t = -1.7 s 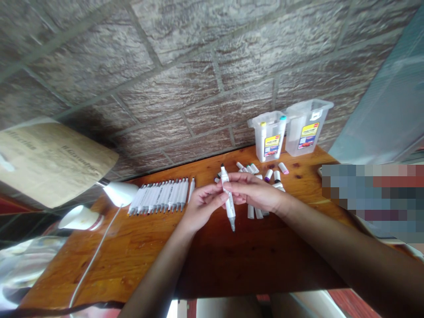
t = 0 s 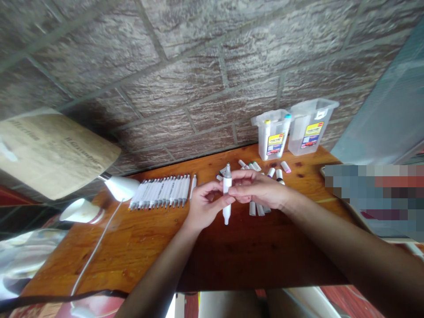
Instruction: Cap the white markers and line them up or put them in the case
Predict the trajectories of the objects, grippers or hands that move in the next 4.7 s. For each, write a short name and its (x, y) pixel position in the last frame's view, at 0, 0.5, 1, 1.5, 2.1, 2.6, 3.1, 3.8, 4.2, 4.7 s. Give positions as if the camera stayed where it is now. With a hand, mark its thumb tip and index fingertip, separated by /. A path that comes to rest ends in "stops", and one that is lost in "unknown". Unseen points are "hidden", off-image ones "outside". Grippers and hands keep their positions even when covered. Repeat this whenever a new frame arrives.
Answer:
white dual-tip marker with gray end: (227, 195) (228, 197) (231, 193) (231, 187) (232, 182) (241, 173) (241, 176) (242, 177) (237, 184) (236, 190)
left hand: (240, 201)/(230, 196) (226, 193)/(236, 197) (229, 189)/(234, 185) (232, 187)/(237, 183) (231, 187)/(239, 182) (232, 188)/(235, 180) (236, 190)/(238, 185) (235, 192)/(237, 185) (237, 196)/(236, 190) (240, 209)/(236, 199)
right hand: (229, 193)/(224, 188) (231, 196)/(225, 194) (229, 182)/(227, 187) (229, 172)/(235, 182) (230, 168)/(228, 178) (240, 156)/(236, 168) (238, 160)/(236, 172) (239, 162)/(232, 168) (236, 180)/(227, 177) (237, 200)/(228, 192)

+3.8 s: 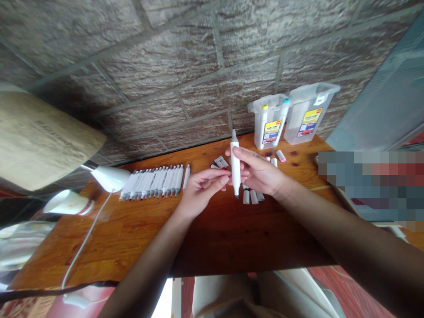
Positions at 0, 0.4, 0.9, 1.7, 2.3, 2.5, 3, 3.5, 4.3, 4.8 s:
white dual-tip marker with gray end: (236, 164) (231, 172) (230, 179) (233, 179) (234, 180) (236, 181) (235, 181) (220, 170) (223, 173) (226, 169)
left hand: (229, 180)/(231, 174) (231, 184)/(229, 178) (234, 197)/(229, 188) (236, 196)/(228, 190) (237, 196)/(228, 190) (236, 196)/(225, 191) (236, 194)/(223, 191) (225, 171)/(224, 180) (228, 173)/(226, 185) (217, 175)/(221, 169)
right hand: (233, 148)/(225, 155) (229, 167)/(221, 165) (230, 189)/(221, 180) (232, 193)/(225, 184) (232, 194)/(228, 187) (234, 196)/(229, 188) (234, 197)/(229, 190) (221, 166)/(217, 168) (220, 167)/(220, 170) (223, 161)/(224, 164)

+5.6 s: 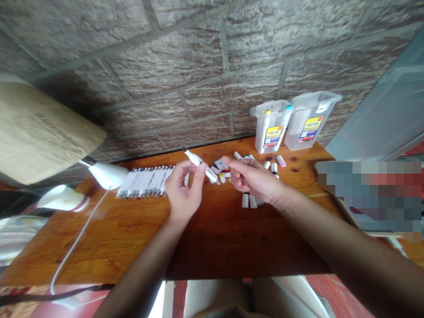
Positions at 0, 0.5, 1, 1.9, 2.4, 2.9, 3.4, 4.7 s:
white dual-tip marker with gray end: (202, 167) (223, 184) (221, 186) (227, 186) (227, 188) stops
left hand: (204, 166)/(200, 164) (224, 181)/(223, 180) (224, 183)/(224, 181) (230, 187)/(226, 186) (230, 189)/(228, 187) (234, 195)/(231, 196) (233, 196)/(230, 192) (237, 208)/(229, 196)
right hand: (222, 157)/(236, 176) (221, 175)/(218, 169) (223, 176)/(220, 170) (226, 177)/(220, 174) (227, 174)/(221, 170) (228, 179)/(219, 176) (224, 187)/(214, 181) (231, 193)/(219, 185)

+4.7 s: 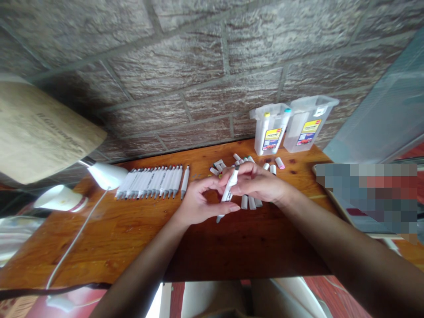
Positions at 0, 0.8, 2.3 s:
left hand: (236, 209)/(228, 197) (232, 197)/(235, 199) (233, 191)/(244, 200)

